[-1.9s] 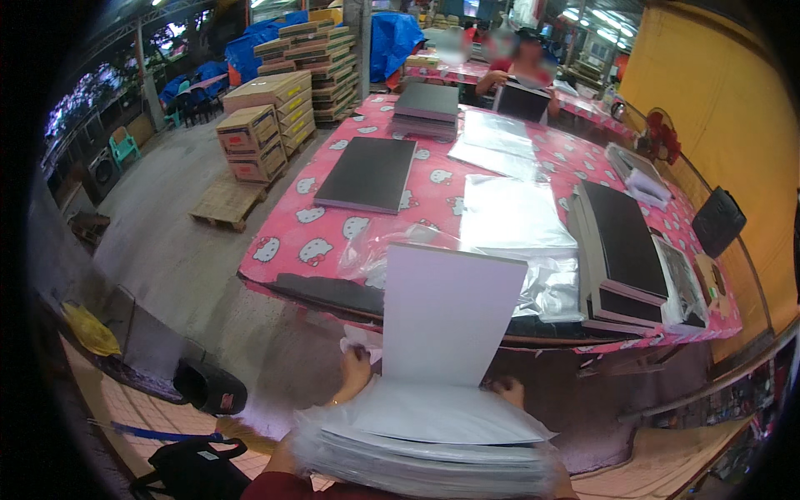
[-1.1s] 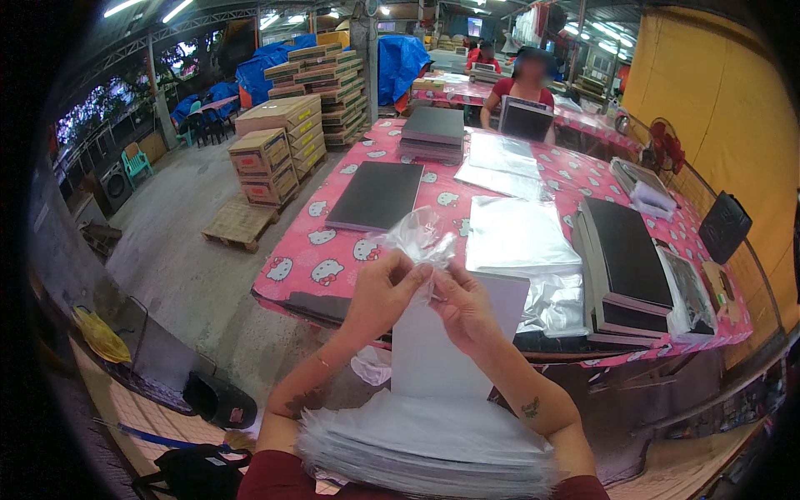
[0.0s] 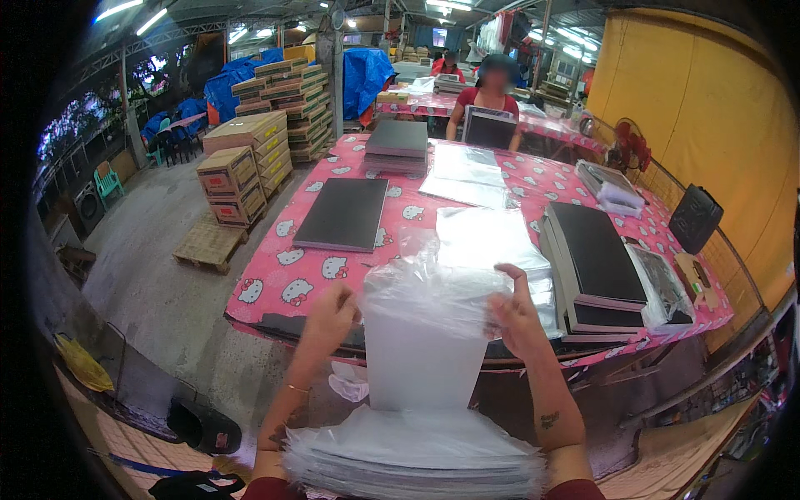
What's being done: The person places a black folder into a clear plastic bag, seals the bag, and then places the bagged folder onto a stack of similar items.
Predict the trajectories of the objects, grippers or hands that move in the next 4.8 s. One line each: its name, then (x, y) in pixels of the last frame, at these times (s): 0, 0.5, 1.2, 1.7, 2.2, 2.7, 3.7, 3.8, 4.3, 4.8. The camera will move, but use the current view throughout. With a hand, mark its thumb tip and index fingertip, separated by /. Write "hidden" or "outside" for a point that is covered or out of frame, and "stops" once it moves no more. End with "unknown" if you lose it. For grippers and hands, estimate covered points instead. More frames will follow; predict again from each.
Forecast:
clear plastic bag: (428, 290) (490, 248) (437, 342) (443, 375) (436, 304) (432, 388) (428, 440) (427, 439) (430, 435) (422, 433)
clear plastic bag: hidden hidden hidden hidden hidden hidden hidden hidden (512, 292) (433, 221)
black and white folder: (425, 352) (425, 352) (425, 352) (425, 352) (434, 349) (435, 385) (428, 437) (427, 436) (433, 434) (424, 431)
left hand: (367, 297)/(364, 298) (391, 282)/(389, 266) (375, 307)/(390, 319) (376, 380)/(386, 379) (375, 300)/(371, 280) (362, 364)/(371, 362) (372, 408)/(375, 410) (370, 406)/(373, 408) (379, 411)/(382, 413) (423, 229)/(425, 225)
right hand: (497, 303)/(488, 292) (549, 284)/(564, 250) (540, 374)/(523, 376) (537, 386)/(523, 385) (502, 318)/(501, 289) (499, 397)/(488, 393) (479, 406)/(478, 402) (484, 400)/(485, 396) (505, 270)/(501, 270) (459, 201)/(447, 206)

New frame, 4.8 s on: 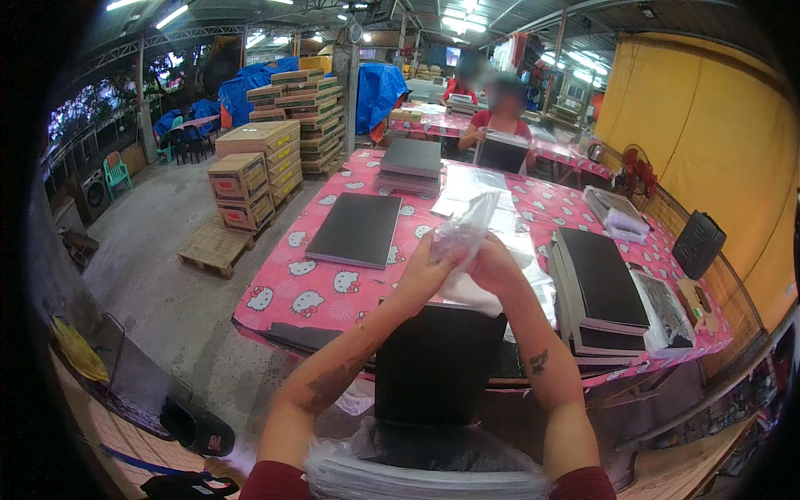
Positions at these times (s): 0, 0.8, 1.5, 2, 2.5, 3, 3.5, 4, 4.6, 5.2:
clear plastic bag: (462, 240) (484, 276) (490, 311) (490, 309) (531, 350) (462, 356) (457, 353) (462, 364) (439, 452) (447, 448)
black and white folder: (435, 365) (435, 365) (435, 365) (435, 365) (435, 365) (435, 365) (435, 365) (455, 383) (438, 451) (447, 447)
stack of bagged folders: (425, 481) (425, 481) (425, 481) (425, 481) (425, 481) (425, 481) (425, 481) (425, 481) outside (434, 485)
left hand: (453, 248)/(454, 244) (463, 285)/(459, 275) (415, 302)/(416, 287) (403, 286)/(405, 275) (437, 354)/(449, 351) (389, 343)/(407, 334) (379, 336)/(384, 324) (373, 339)/(375, 343) (382, 408)/(385, 406) (373, 281)/(370, 275)
right hand: (489, 223)/(477, 226) (497, 275)/(488, 270) (547, 326)/(538, 304) (561, 329)/(567, 326) (568, 349)/(549, 339) (552, 373)/(528, 378) (518, 362)/(516, 343) (527, 371)/(526, 360) (486, 428)/(486, 426) (458, 371)/(446, 369)

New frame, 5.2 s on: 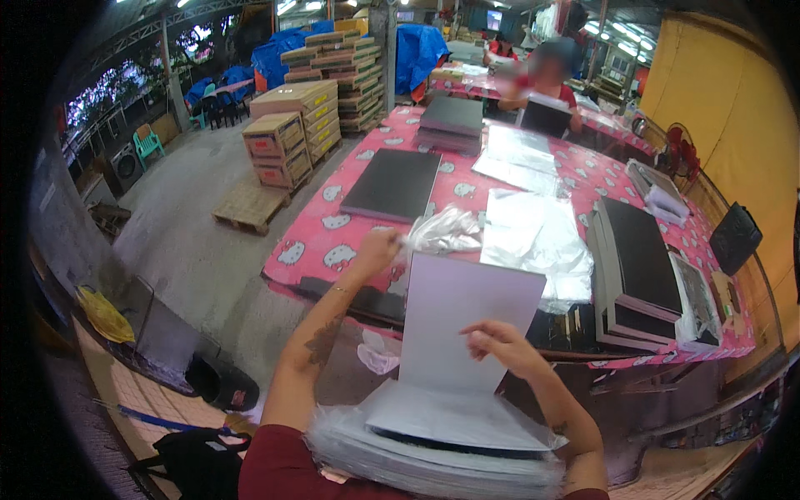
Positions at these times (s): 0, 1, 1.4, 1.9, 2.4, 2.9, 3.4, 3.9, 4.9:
clear plastic bag: (438, 231) (519, 257) (564, 279) (587, 295) (573, 286) (522, 277) (554, 284) (545, 323) (476, 303)
clear plastic bag: hidden (442, 250) (421, 237) (392, 229) (384, 226) stops
left hand: (401, 238)/(398, 233) (377, 222)/(372, 210) (387, 238)/(383, 221) (412, 228)/(413, 234) (461, 241)/(461, 232) (449, 269)/(441, 270) (488, 285)/(517, 270) (461, 325)/(460, 322) (411, 275)/(410, 275)
right hand: (480, 334)/(469, 332) (615, 248)/(605, 245) (636, 267)/(627, 260) (645, 283)/(637, 276) (569, 286)/(550, 284) (594, 291)/(582, 259) (589, 274)/(600, 276) (626, 312)/(605, 301) (556, 326)/(553, 307)

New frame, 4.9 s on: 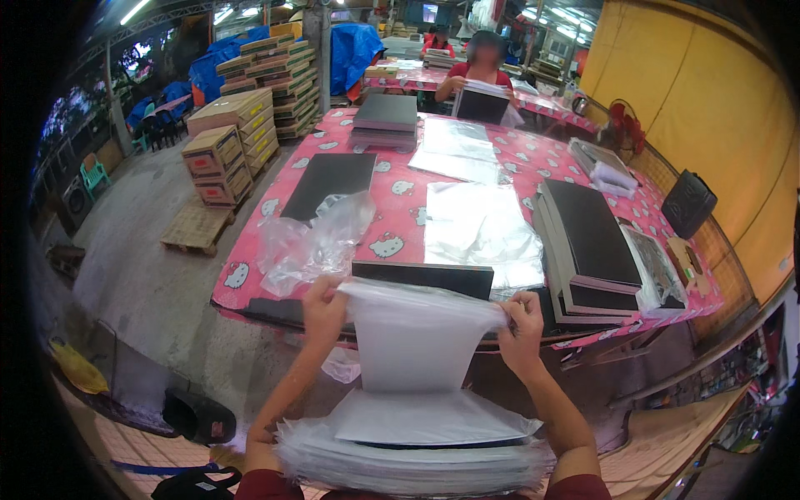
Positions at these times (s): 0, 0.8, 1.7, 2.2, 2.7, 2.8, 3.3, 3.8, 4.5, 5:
clear plastic bag: (419, 306) (436, 420) stops
clear plastic bag: (318, 240) (318, 240) (383, 212) (447, 245) (457, 258) (481, 264) (560, 279) (514, 293) (447, 260) (461, 292)
clear plastic bag: hidden hidden hidden hidden (325, 253) (342, 259) (354, 269) (313, 239) stops
black and white folder: (419, 340) (435, 419) stops
left hand: (349, 287)/(348, 287) (360, 383)/(359, 380) (362, 138)/(353, 140) (338, 252)/(335, 221) (314, 244)/(306, 219) (359, 226)/(349, 183) (367, 235)/(373, 243) (471, 275)/(476, 237) (450, 294)/(443, 261) (403, 265)/(404, 265)
right hand: (507, 315)/(500, 298) (467, 387)/(466, 386) (429, 231)/(433, 199) (545, 169)/(533, 184) (540, 216)/(527, 204) (519, 231)/(505, 213) (648, 183)/(630, 172) (483, 270)/(475, 241) (462, 275)/(448, 278) (482, 295)/(475, 288)

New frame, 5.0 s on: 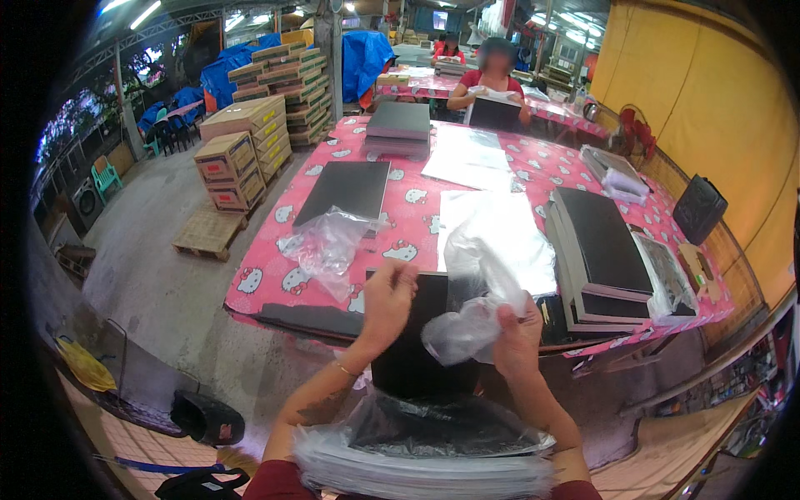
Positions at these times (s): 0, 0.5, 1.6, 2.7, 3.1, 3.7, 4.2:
clear plastic bag: (475, 300) (460, 317) (472, 341) (434, 295) (440, 339) (437, 417) (438, 415)
black and white folder: (425, 337) (425, 337) (425, 337) (430, 345) (435, 358) (437, 416) (438, 415)
left hand: (418, 272)/(418, 273) (418, 288)/(414, 285) (416, 329)/(423, 331) (372, 286)/(363, 268) (353, 328)/(357, 326) (369, 394)/(368, 388) (347, 403)/(375, 408)
right hand: (495, 303)/(489, 297) (496, 322)/(501, 316) (557, 346)/(531, 338) (511, 306)/(506, 271) (512, 348)/(505, 345) (477, 396)/(474, 396) (518, 422)/(490, 420)

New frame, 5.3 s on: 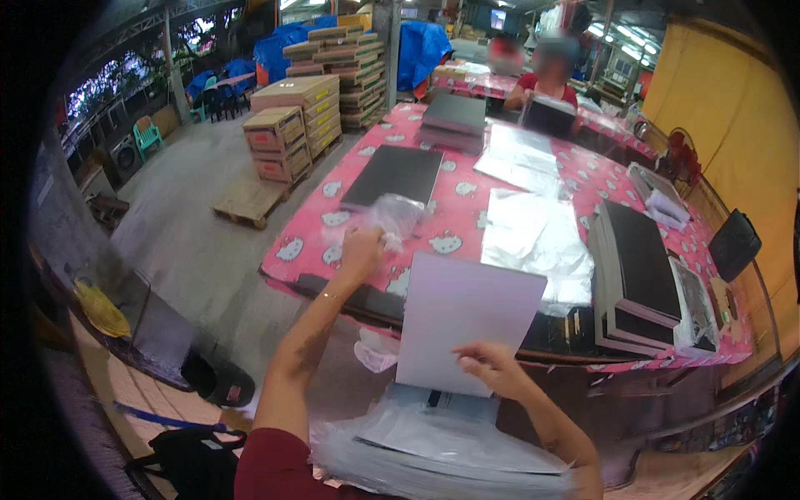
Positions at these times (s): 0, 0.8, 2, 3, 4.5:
clear plastic bag: (385, 225) (492, 271) (530, 266) (470, 335) (440, 418)
left hand: (385, 245)/(382, 240) (502, 278)/(495, 276) (458, 282)/(462, 270) (400, 297)/(411, 285) (367, 347)/(369, 345)
right hand: (466, 362)/(459, 351) (529, 290)/(527, 279) (571, 307)/(581, 296) (542, 371)/(532, 354) (536, 283)/(537, 277)

